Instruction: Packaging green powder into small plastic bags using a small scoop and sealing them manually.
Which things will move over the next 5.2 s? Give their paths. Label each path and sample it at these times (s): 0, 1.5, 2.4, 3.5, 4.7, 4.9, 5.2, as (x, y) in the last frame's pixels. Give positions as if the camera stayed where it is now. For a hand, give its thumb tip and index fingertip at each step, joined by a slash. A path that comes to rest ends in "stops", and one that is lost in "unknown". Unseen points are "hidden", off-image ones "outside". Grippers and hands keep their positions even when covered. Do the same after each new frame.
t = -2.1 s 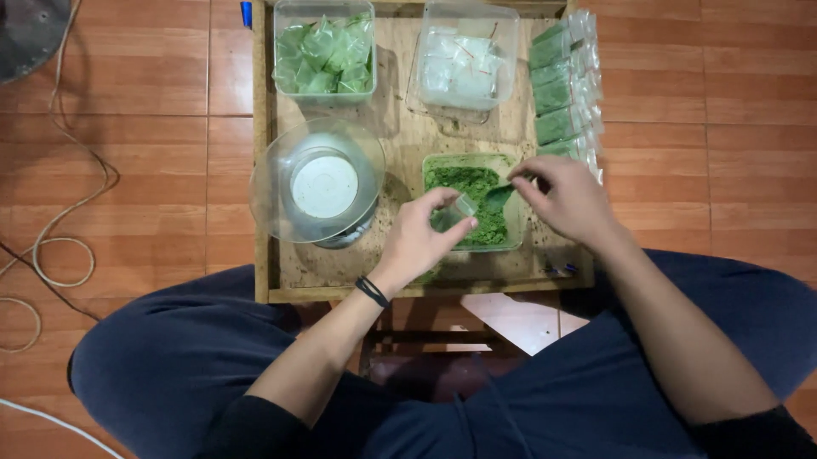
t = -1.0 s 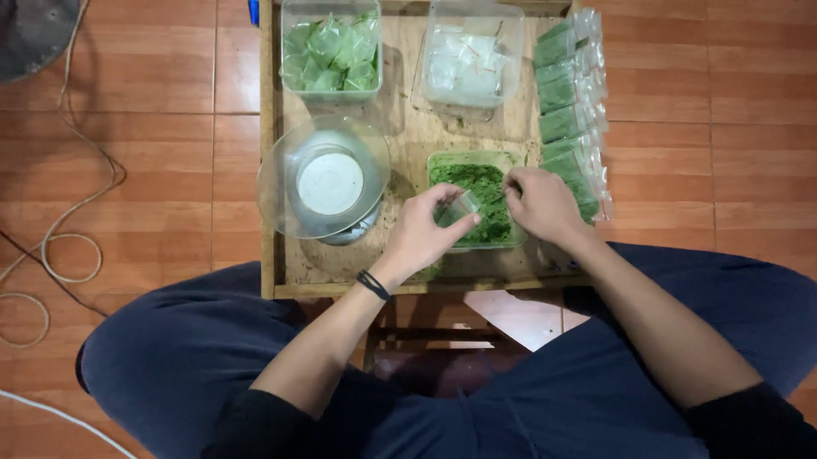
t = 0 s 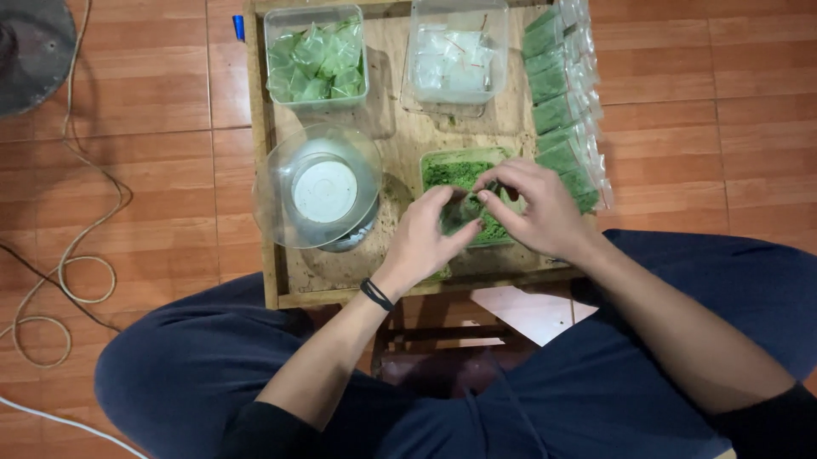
green plastic spoon: (488, 193) hidden (497, 215) stops
small clear zip bag: (460, 212) (478, 183) (492, 171) (483, 190) (478, 184) (474, 178) (476, 184)
left hand: (482, 227)/(469, 200) (481, 201)/(465, 186) (475, 217)/(464, 176) (464, 205)/(461, 187) (482, 209)/(466, 204) (472, 200)/(462, 205) (476, 201)/(469, 199)

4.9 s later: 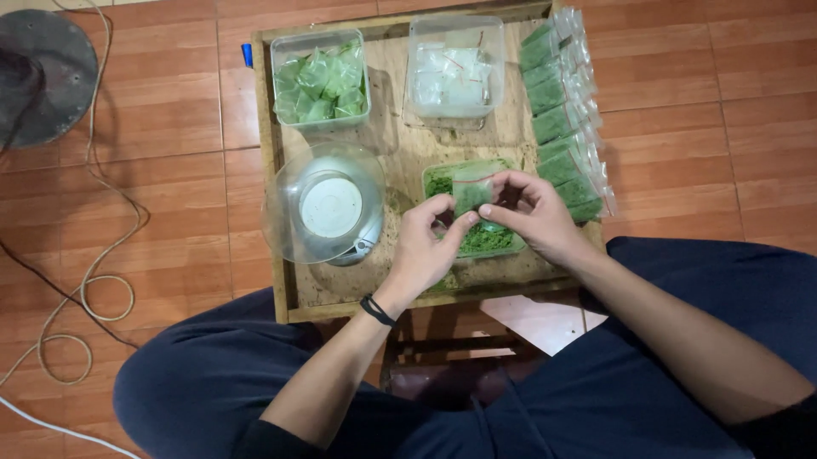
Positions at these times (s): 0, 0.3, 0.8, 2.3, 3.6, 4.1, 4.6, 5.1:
small clear zip bag: (472, 193) (474, 199) (472, 199) (474, 219) (539, 82) hidden hidden hidden
left hand: (471, 214)/(462, 220) (475, 215)/(468, 213) (477, 212)/(466, 203) (471, 212)/(471, 209) (475, 261)/(470, 260) (461, 258)/(475, 249) (467, 262)/(473, 256) (458, 238)/(460, 226)
right hand: (477, 212)/(485, 193) (479, 210)/(483, 198) (479, 211)/(479, 195) (479, 211)/(477, 207) (538, 74)/(544, 84) (433, 78)/(440, 68) (409, 95)/(428, 74) (452, 89)/(462, 86)

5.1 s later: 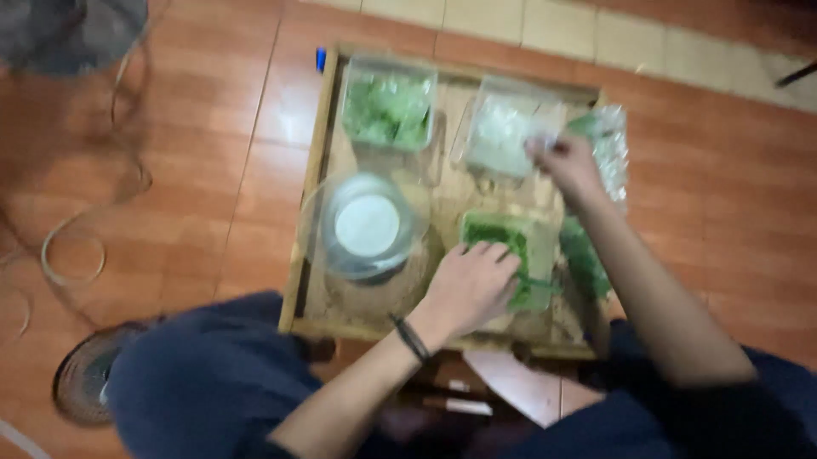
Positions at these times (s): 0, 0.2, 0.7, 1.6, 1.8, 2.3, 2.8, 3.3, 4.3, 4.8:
small clear zip bag: (543, 143) (575, 202) (562, 256) (556, 271) (552, 274) (556, 254) (539, 253) (528, 261) (538, 248) (540, 239)
left hand: (509, 282)/(511, 270) (553, 259)/(525, 246) (554, 278)/(537, 276) (561, 282)/(563, 278) (555, 278)/(553, 278) (543, 249)/(548, 248) (571, 271)/(538, 222) (523, 276)/(530, 235) (522, 253)/(514, 249) (520, 253)/(512, 254)
right hand: (526, 143)/(533, 142) (549, 215)/(550, 209) (556, 251)/(549, 242) (538, 273)/(545, 273) (538, 272)/(543, 269) (558, 247)/(535, 246) (543, 255)/(529, 254) (544, 263)/(544, 247) (558, 245)/(563, 245) (561, 240)/(567, 241)

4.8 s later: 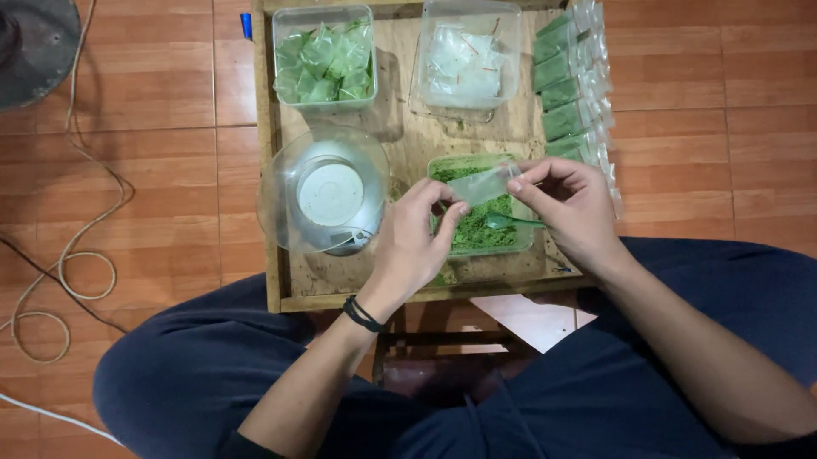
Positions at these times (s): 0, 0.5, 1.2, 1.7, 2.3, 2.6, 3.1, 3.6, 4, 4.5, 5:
green plastic spoon: (513, 221) (513, 221) (496, 221) (491, 220) (484, 219) (515, 195) (534, 196) (521, 206) (524, 184) (505, 223) (492, 223)
small clear zip bag: (483, 186) (483, 211) (441, 186) (432, 196) (448, 201) (453, 208) (477, 226) (480, 230) (470, 214) (464, 202) (457, 201)
left hand: (463, 206)/(457, 207) (490, 218)/(491, 212) (455, 186)/(450, 184) (453, 190)/(449, 187) (465, 193)/(461, 193) (480, 210)/(465, 202) (495, 237)/(480, 203) (498, 245)/(480, 214) (489, 225)/(474, 200) (478, 211)/(462, 188) (475, 209)/(458, 188)
right hand: (505, 183)/(512, 183) (495, 223)/(483, 218) (515, 217)/(520, 212) (456, 209)/(464, 204) (479, 215)/(483, 213) (523, 191)/(531, 190) (528, 200)/(530, 200) (504, 209)/(498, 206) (530, 164)/(524, 163) (510, 213)/(513, 211) (502, 216)/(505, 213)

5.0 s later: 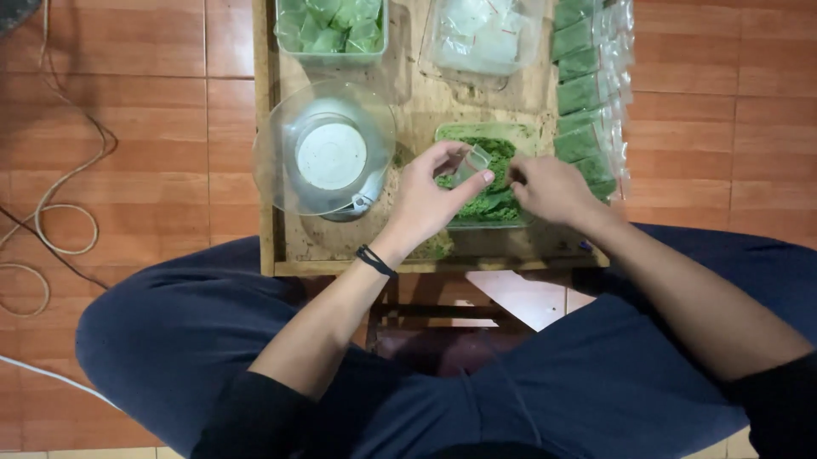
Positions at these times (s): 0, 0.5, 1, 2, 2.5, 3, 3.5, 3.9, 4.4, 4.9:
green plastic spoon: (503, 193) (502, 181) (499, 191) (543, 160) (544, 156) (524, 184) (514, 194) (506, 192) (549, 139) (526, 166)
small clear zip bag: (471, 166) (470, 161) (464, 168) (485, 189) stops
left hand: (490, 176)/(473, 153) (489, 169)/(472, 148) (488, 172)/(467, 153) (498, 207)/(484, 174) (503, 202)/(485, 172) (496, 199)/(481, 171) (494, 206)/(482, 176) (496, 201)/(483, 172) (498, 201)/(482, 173) (508, 203)/(492, 173)
right hand: (511, 188)/(513, 186) (509, 179)/(511, 177) (501, 187)/(499, 188) (522, 170)/(517, 164) (542, 143)/(533, 143) (534, 178)/(531, 178) (518, 183)/(522, 184) (508, 184)/(508, 187) (551, 136)/(547, 135) (519, 170)/(512, 161)

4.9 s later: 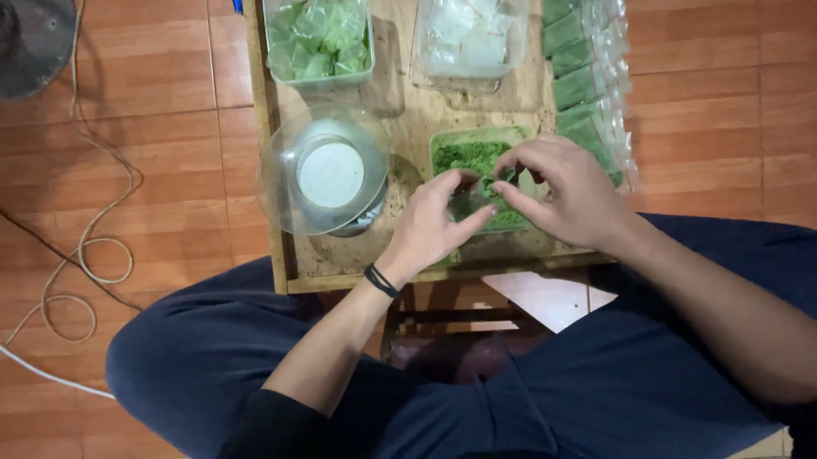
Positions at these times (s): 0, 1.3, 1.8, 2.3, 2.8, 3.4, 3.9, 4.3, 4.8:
green plastic spoon: (499, 180) (505, 203) stops
small clear zip bag: (468, 200) (466, 184) (486, 175) (480, 174) (495, 161) (494, 165) (493, 165) (494, 165) (483, 178)
left hand: (496, 212)/(480, 183) (487, 192)/(458, 175) (493, 190)/(477, 177) (481, 188)/(472, 174) (465, 201)/(472, 134) (460, 204)/(484, 144) (460, 200)/(480, 137) (461, 198)/(481, 143) (465, 178)/(467, 178)
right hand: (503, 179)/(495, 171) (500, 224)/(504, 185) (493, 193)/(492, 163) (486, 194)/(482, 168) (505, 169)/(499, 153) (504, 166)/(500, 155) (503, 166)/(501, 154) (504, 165)/(502, 154) (491, 186)/(491, 166)

